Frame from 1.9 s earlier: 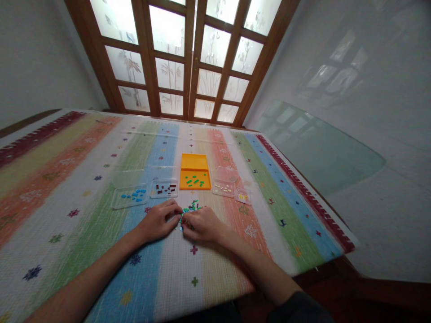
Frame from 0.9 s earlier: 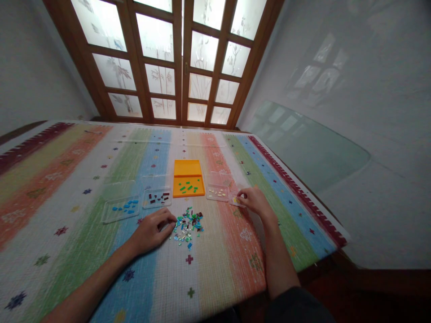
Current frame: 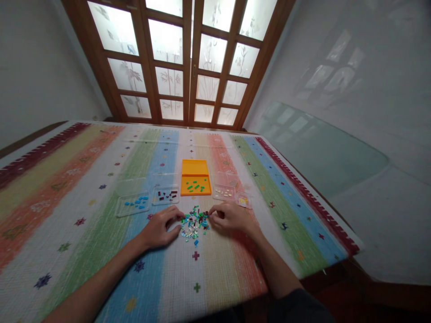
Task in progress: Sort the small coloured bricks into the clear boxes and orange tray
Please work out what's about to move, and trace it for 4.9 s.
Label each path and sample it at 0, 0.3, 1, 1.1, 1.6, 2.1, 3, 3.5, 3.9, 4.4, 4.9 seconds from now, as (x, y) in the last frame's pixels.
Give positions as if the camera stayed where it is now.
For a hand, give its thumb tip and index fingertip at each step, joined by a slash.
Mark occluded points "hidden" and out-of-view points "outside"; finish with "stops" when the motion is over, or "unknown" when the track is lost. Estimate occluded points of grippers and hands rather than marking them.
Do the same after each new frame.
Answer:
small blue brick: hidden hidden hidden hidden (184, 218) (178, 210) (145, 201) (143, 198) hidden hidden hidden
left hand: (178, 227)/(184, 221) (184, 225)/(188, 221) (185, 221)/(185, 223) (184, 221)/(185, 223) (184, 223)/(185, 222) (176, 213)/(181, 211) (145, 202)/(145, 204) (142, 198)/(144, 200) (167, 212)/(171, 211) (184, 233)/(187, 231) (189, 234)/(192, 233)
right hand: (214, 218)/(208, 218) (211, 219)/(207, 221) (212, 217)/(208, 218) (211, 218)/(208, 218) (212, 218)/(207, 218) (212, 218)/(208, 219) (213, 218)/(209, 221) (213, 218)/(209, 220) (211, 224)/(209, 225) (208, 225)/(207, 228) (195, 234)/(193, 234)

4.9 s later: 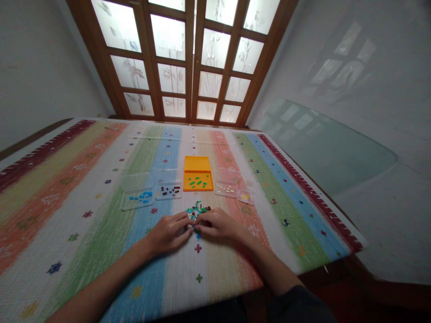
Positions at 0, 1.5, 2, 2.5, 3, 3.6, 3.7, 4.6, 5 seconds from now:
small dark brown brick: hidden hidden hidden hidden (190, 214) (173, 193) (168, 188) stops
left hand: (191, 228)/(194, 227) (153, 196)/(154, 197) (180, 218)/(184, 219) (189, 219)/(191, 212) (189, 217)/(193, 216) (172, 196)/(172, 194) (168, 191)/(167, 191) (170, 189)/(173, 191) (168, 187)/(171, 189)
right hand: (197, 228)/(195, 228) (208, 209)/(205, 209) (213, 210)/(206, 210) (202, 211)/(200, 215) (195, 217)/(192, 219) (212, 204)/(208, 204) (214, 208)/(209, 208) stops

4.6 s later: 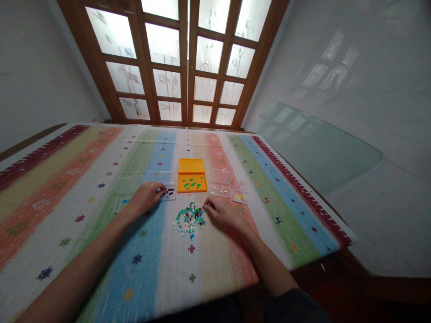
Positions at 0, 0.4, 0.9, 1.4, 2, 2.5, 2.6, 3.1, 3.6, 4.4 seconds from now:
small dark brown brick: hidden hidden hidden (194, 211) (161, 188) (163, 192) (163, 192) hidden hidden hidden
left hand: (164, 191)/(167, 193) (162, 190)/(165, 191) (192, 214)/(197, 211) (192, 214)/(196, 213) (160, 189)/(161, 189) (161, 193)/(163, 194) (161, 194)/(163, 195) (161, 193)/(163, 193) (178, 217)/(181, 219) (178, 217)/(180, 218)
right hand: (206, 207)/(204, 210) (206, 207)/(204, 209) (196, 210)/(198, 213) (194, 213)/(198, 216) (201, 205)/(203, 206) (203, 203)/(204, 206) (203, 204)/(204, 206) (204, 210)/(203, 210) (206, 221)/(204, 224) (199, 190)/(197, 190)

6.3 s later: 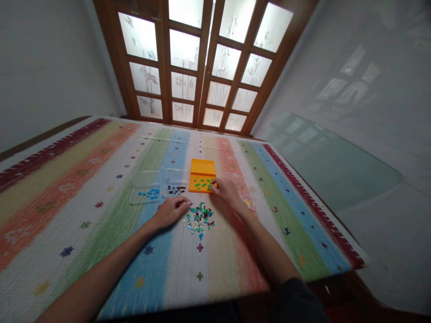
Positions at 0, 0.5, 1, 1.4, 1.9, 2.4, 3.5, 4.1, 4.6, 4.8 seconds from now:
small green brick: hidden hidden hidden (203, 203) (205, 189) (200, 181) hidden hidden hidden hidden
small green brick: hidden hidden hidden hidden hidden hidden (196, 200) (206, 180) hidden hidden
right hand: (213, 186)/(212, 186) (216, 183)/(215, 185) (210, 206)/(203, 207) (208, 205)/(202, 206) (208, 190)/(205, 190) (201, 181)/(199, 180) (199, 202)/(197, 202) (208, 182)/(206, 180) (214, 193)/(210, 192) (213, 207)/(206, 208)

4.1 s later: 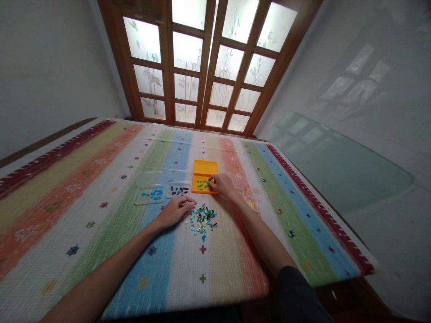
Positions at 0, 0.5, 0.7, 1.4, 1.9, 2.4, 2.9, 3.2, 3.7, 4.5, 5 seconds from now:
small cream brick: hidden hidden hidden hidden hidden (196, 214) (229, 191) (228, 193) hidden hidden hidden
small cream brick: hidden hidden hidden hidden hidden hidden hidden hidden hidden (199, 215) (226, 193)
left hand: (196, 204)/(195, 207) (194, 206)/(196, 209) (194, 211)/(194, 213) (185, 224)/(186, 225) (188, 221)/(189, 222) (188, 219)/(189, 222) (188, 219)/(188, 221) (188, 219)/(187, 221) (192, 216)/(191, 217) (200, 216)/(197, 219) (197, 212)/(197, 212)
right hand: (211, 183)/(209, 181) (217, 194)/(213, 193) (215, 208)/(209, 209) (212, 215)/(208, 216) (203, 217)/(199, 217) (198, 217)/(196, 218) (230, 192)/(228, 194) (229, 193)/(228, 196) (221, 199)/(218, 198) (201, 218)/(199, 218) (227, 194)/(226, 195)

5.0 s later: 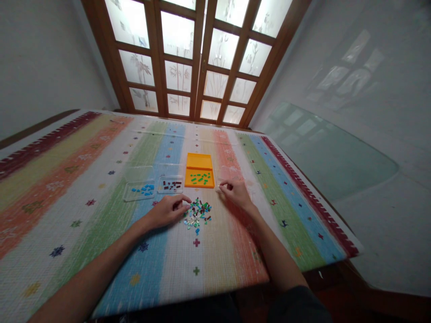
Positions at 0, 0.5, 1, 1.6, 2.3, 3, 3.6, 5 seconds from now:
small cream brick: hidden hidden hidden hidden hidden (196, 214) (227, 186) hidden
left hand: (190, 207)/(190, 207) (189, 207)/(189, 208) (188, 212)/(189, 214) (189, 220)/(190, 223) (189, 217)/(189, 219) stops
right hand: (221, 187)/(220, 188) (225, 186)/(222, 186) (206, 216)/(200, 216) (207, 220)/(200, 221) (203, 219)/(198, 220) (199, 220)/(197, 220) (227, 187)/(225, 187) (203, 214)/(197, 215)

